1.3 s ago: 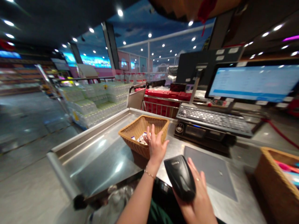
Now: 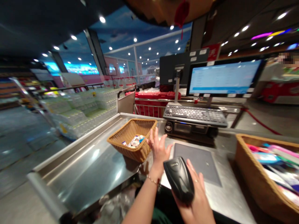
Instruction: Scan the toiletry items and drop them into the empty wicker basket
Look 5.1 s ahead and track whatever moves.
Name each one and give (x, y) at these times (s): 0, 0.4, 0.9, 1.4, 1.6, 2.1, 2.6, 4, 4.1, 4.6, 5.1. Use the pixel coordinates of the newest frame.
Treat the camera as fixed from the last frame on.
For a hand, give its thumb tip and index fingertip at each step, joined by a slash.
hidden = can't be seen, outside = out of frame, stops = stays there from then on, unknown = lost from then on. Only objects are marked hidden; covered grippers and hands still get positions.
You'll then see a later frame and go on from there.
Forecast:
black handheld barcode scanner: (179, 179) (186, 181) (198, 186) (208, 190) (213, 192) (232, 199) (252, 210) outside outside outside outside
left hand: (170, 144)/(168, 137) (176, 146)/(174, 138) (187, 148)/(185, 139) (195, 150)/(193, 140) (200, 151)/(197, 141) (215, 154)/(213, 144) (232, 160)/(231, 150) outside outside outside outside
right hand: (176, 184)/(182, 165) (183, 188)/(189, 167) (195, 192)/(201, 171) (203, 195)/(211, 174) (209, 197)/(216, 176) (226, 205)/(235, 183) (242, 214)/(263, 194) outside outside outside outside

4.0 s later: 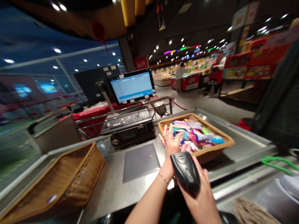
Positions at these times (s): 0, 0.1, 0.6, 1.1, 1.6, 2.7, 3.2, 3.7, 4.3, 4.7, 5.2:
black handheld barcode scanner: (185, 173) (188, 173) (199, 172) (206, 171) (206, 171) (205, 173) (205, 174) (203, 175) (199, 175) (193, 173) (188, 173)
long white toothbrush package: hidden hidden hidden hidden (207, 137) (209, 142) (205, 142) (206, 142) (195, 137) (186, 135) (180, 136)
left hand: (183, 142)/(182, 134) (187, 141)/(185, 132) (201, 136)/(198, 127) (202, 139)/(200, 132) (201, 140)/(200, 136) (194, 146)/(192, 139) (195, 143)/(192, 141) (194, 144)/(192, 143) (180, 142)/(181, 143) (172, 142)/(174, 144) (165, 143)/(168, 145)
right hand: (180, 177)/(187, 157) (183, 177)/(190, 157) (193, 174)/(201, 158) (199, 173)/(210, 159) (198, 174)/(209, 159) (200, 175)/(208, 161) (200, 176)/(208, 161) (199, 177)/(206, 162) (194, 176)/(200, 161) (189, 176)/(195, 160) (185, 176)/(190, 160)

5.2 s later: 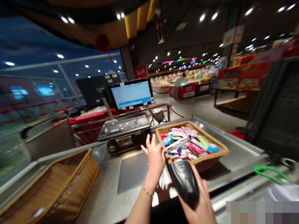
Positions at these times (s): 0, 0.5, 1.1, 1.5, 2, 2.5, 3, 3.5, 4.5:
black handheld barcode scanner: (185, 182) (178, 183) (169, 184) (166, 183) (159, 185) (150, 187) (143, 190) (135, 193) (118, 201)
long white toothbrush package: (177, 144) (169, 146) (160, 145) (157, 146) (152, 145) (145, 146) (140, 147) (134, 148) (120, 153)
left hand: (162, 151)/(165, 152) (155, 151)/(158, 153) (147, 152)/(150, 154) (143, 152)/(147, 154) (139, 152)/(142, 154) (132, 154)/(136, 155) (127, 156)/(131, 157) (120, 159)/(124, 160) (106, 165)/(110, 165)
right hand: (182, 185)/(187, 168) (176, 186)/(180, 167) (168, 188)/(171, 169) (165, 190)/(169, 169) (160, 193)/(163, 169) (152, 196)/(154, 171) (145, 199)/(146, 173) (137, 202)/(139, 175) (118, 210)/(120, 183)

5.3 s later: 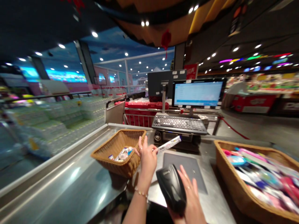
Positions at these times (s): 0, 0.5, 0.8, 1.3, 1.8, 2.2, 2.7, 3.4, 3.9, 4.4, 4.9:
black handheld barcode scanner: (171, 188) (163, 186) (157, 186) (150, 184) (144, 183) (138, 183) (134, 184) (135, 182) (140, 182) (149, 181) (158, 183)
long white toothbrush package: (169, 144) (161, 144) (156, 144) (150, 143) (144, 144) (138, 145) (134, 145) hidden hidden hidden hidden
left hand: (154, 149)/(157, 151) (148, 149)/(151, 151) (142, 150)/(145, 152) (137, 150)/(140, 152) (131, 150)/(135, 152) (126, 152)/(129, 153) (122, 153)/(125, 154) (125, 151)/(127, 147) (132, 150)/(133, 147) (139, 151)/(141, 146) (147, 151)/(149, 147)
right hand: (172, 196)/(173, 173) (164, 195)/(164, 171) (157, 193)/(157, 172) (151, 191)/(149, 171) (145, 191)/(143, 171) (140, 192)/(137, 172) (135, 192)/(132, 173) (136, 191)/(134, 171) (141, 190)/(140, 169) (149, 190)/(150, 168) (156, 192)/(158, 169)

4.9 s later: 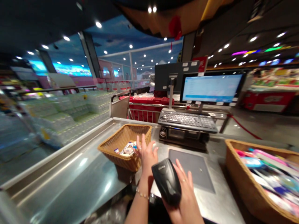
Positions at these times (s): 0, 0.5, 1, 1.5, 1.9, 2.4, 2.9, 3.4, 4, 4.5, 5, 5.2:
black handheld barcode scanner: (166, 181) (176, 183) (188, 186) (196, 189) (207, 192) (221, 198) (239, 205) (260, 214) outside outside outside outside
left hand: (154, 147)/(155, 143) (163, 148)/(164, 143) (172, 149)/(174, 144) (179, 151)/(180, 146) (186, 152)/(188, 147) (199, 154)/(201, 149) (215, 158)/(216, 153) (231, 166)/(232, 160) (266, 175)/(267, 169) (290, 184)/(291, 179) (287, 183)/(280, 175) (285, 181)/(272, 172)
right hand: (165, 190)/(167, 167) (175, 191)/(178, 169) (187, 195)/(191, 171) (197, 198)/(200, 174) (209, 204)/(213, 175) (222, 211)/(231, 181) (233, 213)/(252, 189) (253, 220)/(270, 197) outside outside outside outside

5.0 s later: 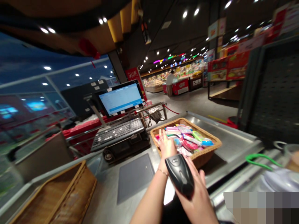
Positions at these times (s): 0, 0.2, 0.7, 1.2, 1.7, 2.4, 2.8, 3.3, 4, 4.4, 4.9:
black handheld barcode scanner: (180, 175) (180, 175) (181, 175) (180, 175) (180, 177) (176, 178) (171, 180) (158, 183) (146, 188) (143, 189) (140, 192)
small pink and blue toiletry pack: hidden hidden (172, 143) hidden hidden (163, 144) (158, 146) (150, 148) (141, 151) (138, 152) (135, 153)
left hand: (175, 144)/(173, 141) (176, 143)/(172, 140) (168, 148)/(168, 141) (174, 147)/(170, 139) (172, 145)/(171, 141) (158, 151)/(159, 142) (154, 153)/(153, 145) (146, 155)/(146, 147) (137, 160)/(136, 150) (134, 160)/(134, 152) (130, 163)/(130, 154)
right hand: (178, 180)/(183, 159) (179, 180)/(184, 159) (180, 180)/(184, 159) (179, 181)/(184, 160) (179, 182)/(184, 161) (173, 182)/(179, 161) (169, 186)/(173, 165) (155, 190)/(161, 166) (148, 195)/(150, 169) (146, 198)/(145, 172) (143, 200)/(141, 174)

